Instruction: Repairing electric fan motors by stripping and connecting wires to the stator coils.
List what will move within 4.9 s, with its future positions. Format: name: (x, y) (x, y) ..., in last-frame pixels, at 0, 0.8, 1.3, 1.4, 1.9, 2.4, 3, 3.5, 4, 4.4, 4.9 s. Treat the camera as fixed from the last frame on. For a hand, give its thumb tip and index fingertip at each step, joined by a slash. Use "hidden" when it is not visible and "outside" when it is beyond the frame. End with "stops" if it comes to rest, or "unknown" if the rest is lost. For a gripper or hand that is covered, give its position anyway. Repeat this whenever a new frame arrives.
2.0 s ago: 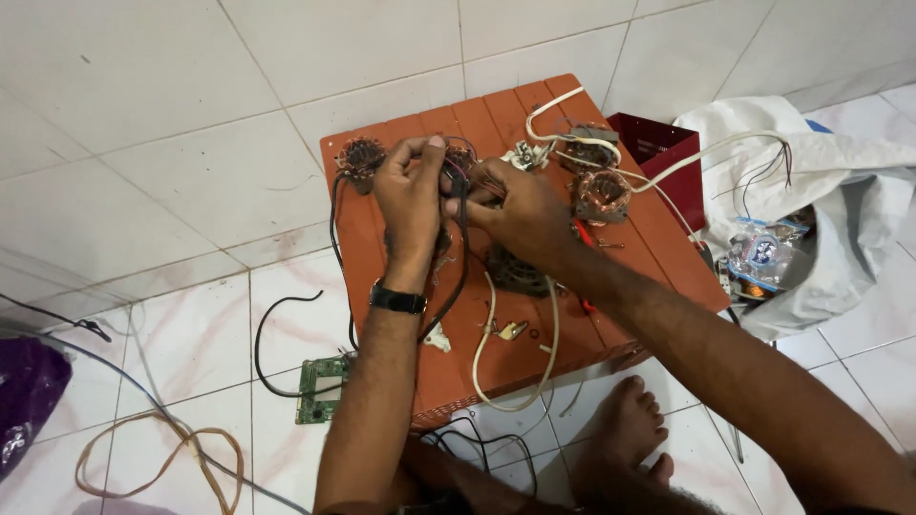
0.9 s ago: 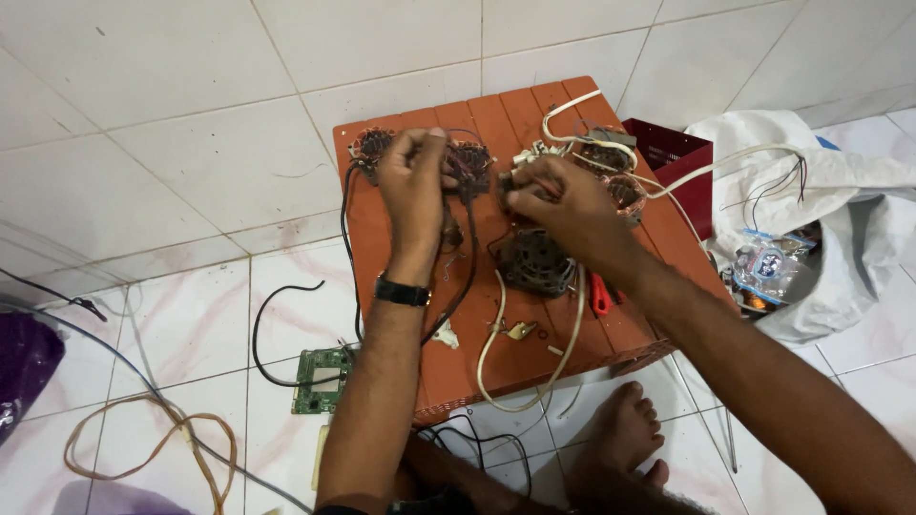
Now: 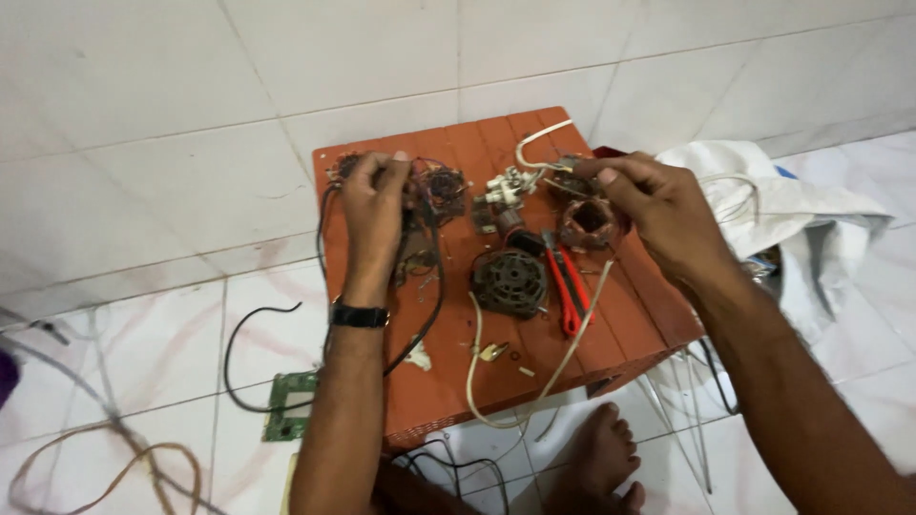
white cable with thin wire ends: (541, 396) (531, 377) (530, 378) (530, 379) (531, 392) (548, 375) (553, 382) (543, 390) (535, 386) (533, 389) (544, 389)
black cable with thin wire ends: (428, 320) (352, 366) (455, 326) (454, 324) (448, 334) (446, 339) (451, 329) (451, 320) (449, 318) (444, 321) (453, 322)
left hand: (406, 157)/(409, 175) (559, 228)/(554, 233) (526, 200)/(543, 203) (523, 198)/(541, 203) (494, 175)/(503, 183) (461, 193)/(462, 205) (508, 215)/(509, 211) (478, 176)/(481, 170) (475, 178)/(472, 157) (483, 180)/(494, 164) (464, 182)/(474, 165)
right hand: (608, 178)/(589, 165) (571, 180)/(563, 148) (580, 204)/(571, 191) (567, 225)/(564, 202) (577, 213)/(580, 213) (655, 171)/(656, 169) (602, 194)/(612, 182) (558, 210)/(559, 185) (548, 202)/(560, 170) (550, 207)/(564, 196) (574, 200)/(577, 207)

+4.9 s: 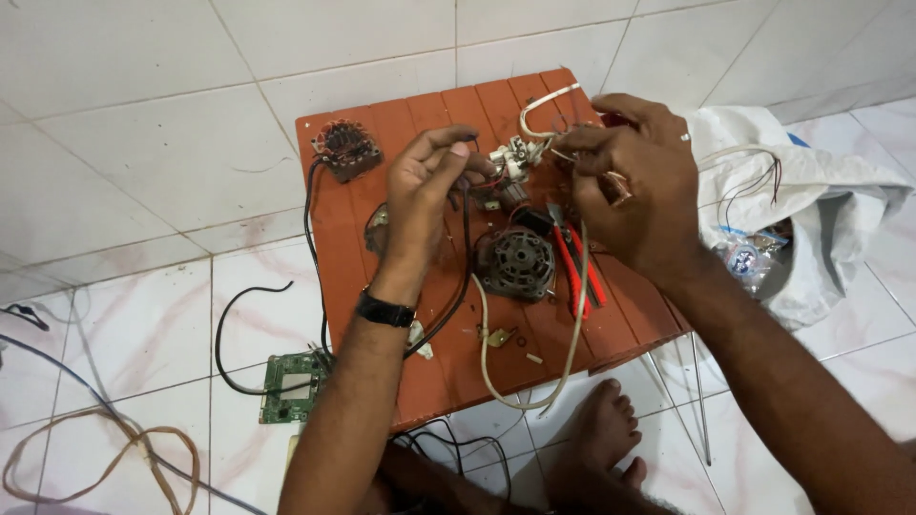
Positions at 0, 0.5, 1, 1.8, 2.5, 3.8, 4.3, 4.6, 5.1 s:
white cable with thin wire ends: (558, 386) (550, 371) (576, 356) (567, 388) (539, 377) (527, 398) stops
black cable with thin wire ends: (451, 308) (452, 305) (443, 309) (439, 309) (434, 316) (439, 326) stops
left hand: (462, 153)/(472, 133) (465, 150)/(474, 132) (461, 145)/(474, 128) (460, 148)/(474, 132) (483, 158)/(498, 144) (501, 172)/(507, 161) (510, 193)/(510, 179) (504, 189)/(513, 179) (509, 182)/(513, 176)
right hand: (586, 173)/(590, 181) (603, 128)/(620, 124) (722, 130)/(744, 94) (722, 219)/(742, 183) (531, 159)/(529, 146) (520, 181)/(523, 170) (523, 183)/(519, 169) (534, 180)/(529, 169) (524, 187)/(526, 176)

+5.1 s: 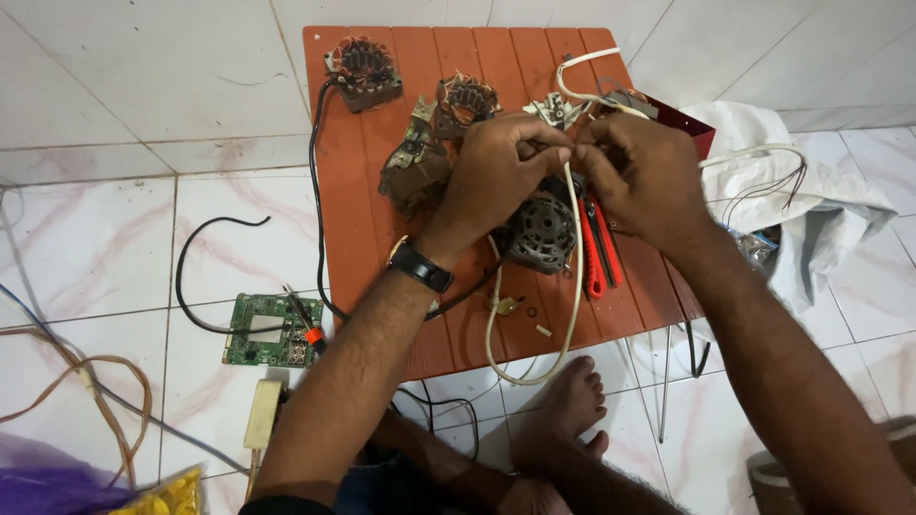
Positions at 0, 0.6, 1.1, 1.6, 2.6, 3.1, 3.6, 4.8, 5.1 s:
left hand: (568, 144)/(571, 138) (561, 140)/(567, 132) (574, 160)/(561, 165) (573, 157)/(570, 153) (566, 153)/(569, 145) (571, 168)/(560, 171) (572, 161)/(564, 167) (577, 165)/(564, 172) (576, 171)/(565, 170)
right hand: (581, 153)/(585, 141) (582, 167)/(582, 162) (585, 139)/(594, 142) (573, 158)/(576, 144) (570, 172)/(575, 178) (575, 160)/(592, 168) (585, 152)/(577, 163) (577, 168)/(580, 159) (580, 165)/(588, 165)

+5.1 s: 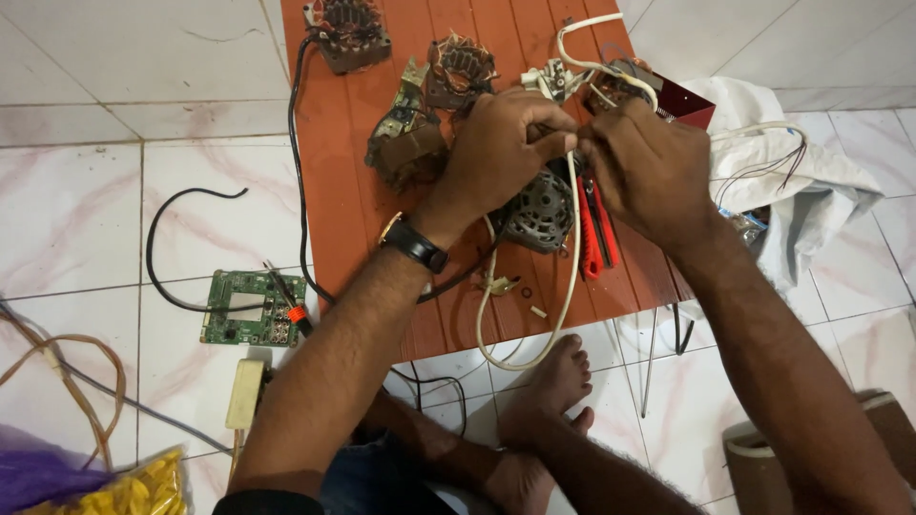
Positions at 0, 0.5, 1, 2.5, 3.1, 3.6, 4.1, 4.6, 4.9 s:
left hand: (585, 139)/(570, 138) (570, 134)/(563, 134) (584, 147)/(569, 141) (592, 153)/(568, 151) (573, 146)/(573, 143) (586, 144)/(579, 144) (581, 131)/(577, 125) (573, 115)/(582, 103) (586, 139)/(609, 65)
right hand: (585, 133)/(594, 133) (603, 123)/(597, 136) (581, 141)/(591, 140) (589, 145)/(598, 143) (608, 140)/(609, 129) (590, 145)/(596, 159) (592, 142)/(603, 131) (575, 125)/(592, 115) (589, 135)/(595, 116)

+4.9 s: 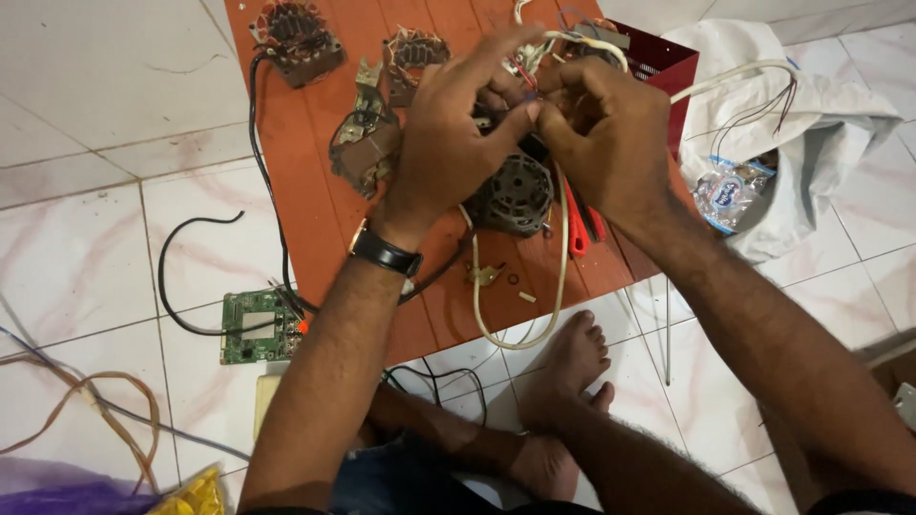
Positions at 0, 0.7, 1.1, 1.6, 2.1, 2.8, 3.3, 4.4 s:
white cable with thin wire ends: (537, 340) (532, 341) (541, 336) (540, 340) (524, 352) (522, 357) (522, 357) (520, 364)
left hand: (537, 115)/(543, 35) (541, 98)/(529, 84) (546, 99)/(526, 96) (535, 98)/(509, 106) (524, 83)/(507, 114) (512, 71)/(510, 106) (516, 94)/(505, 121) (533, 118)/(538, 93)
right hand: (543, 109)/(545, 90) (536, 109)/(544, 86) (538, 97)/(558, 111) (542, 102)/(553, 94) (554, 138)/(537, 133) (529, 139)/(526, 115) (533, 126)/(530, 116) (554, 111)/(555, 88)

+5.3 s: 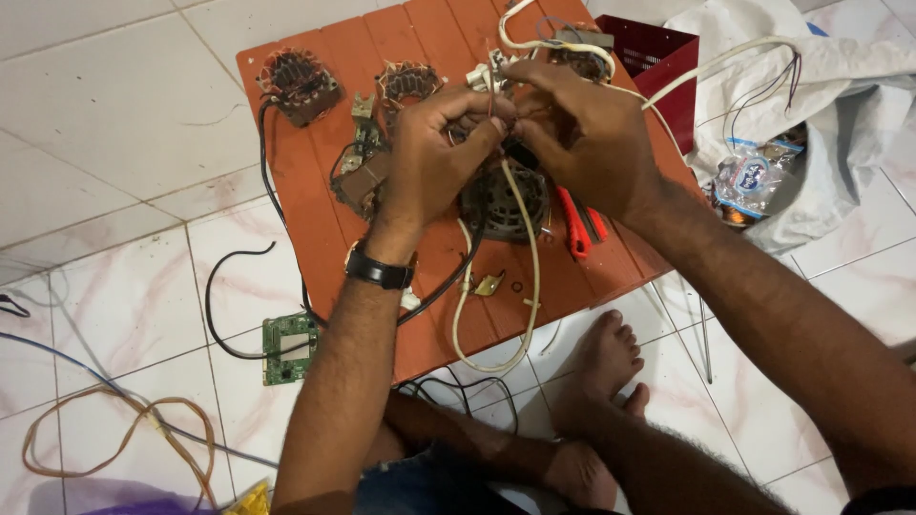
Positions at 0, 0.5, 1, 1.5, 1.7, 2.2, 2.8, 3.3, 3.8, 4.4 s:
left hand: (497, 126)/(506, 117) (485, 121)/(503, 124) (478, 117)/(498, 118) (470, 113)/(491, 115) (470, 112)/(492, 116) (471, 111)/(493, 119) (483, 126)/(499, 136) (485, 136)/(498, 147) (461, 109)/(430, 48) (491, 99)/(498, 88)
right hand: (521, 125)/(511, 69) (528, 126)/(510, 101) (534, 117)/(531, 122) (524, 119)/(520, 102) (529, 140)/(514, 120) (529, 134)/(510, 126) (516, 124)/(517, 121) (515, 126)/(512, 123) (516, 123)/(515, 109) (507, 135)/(506, 126)

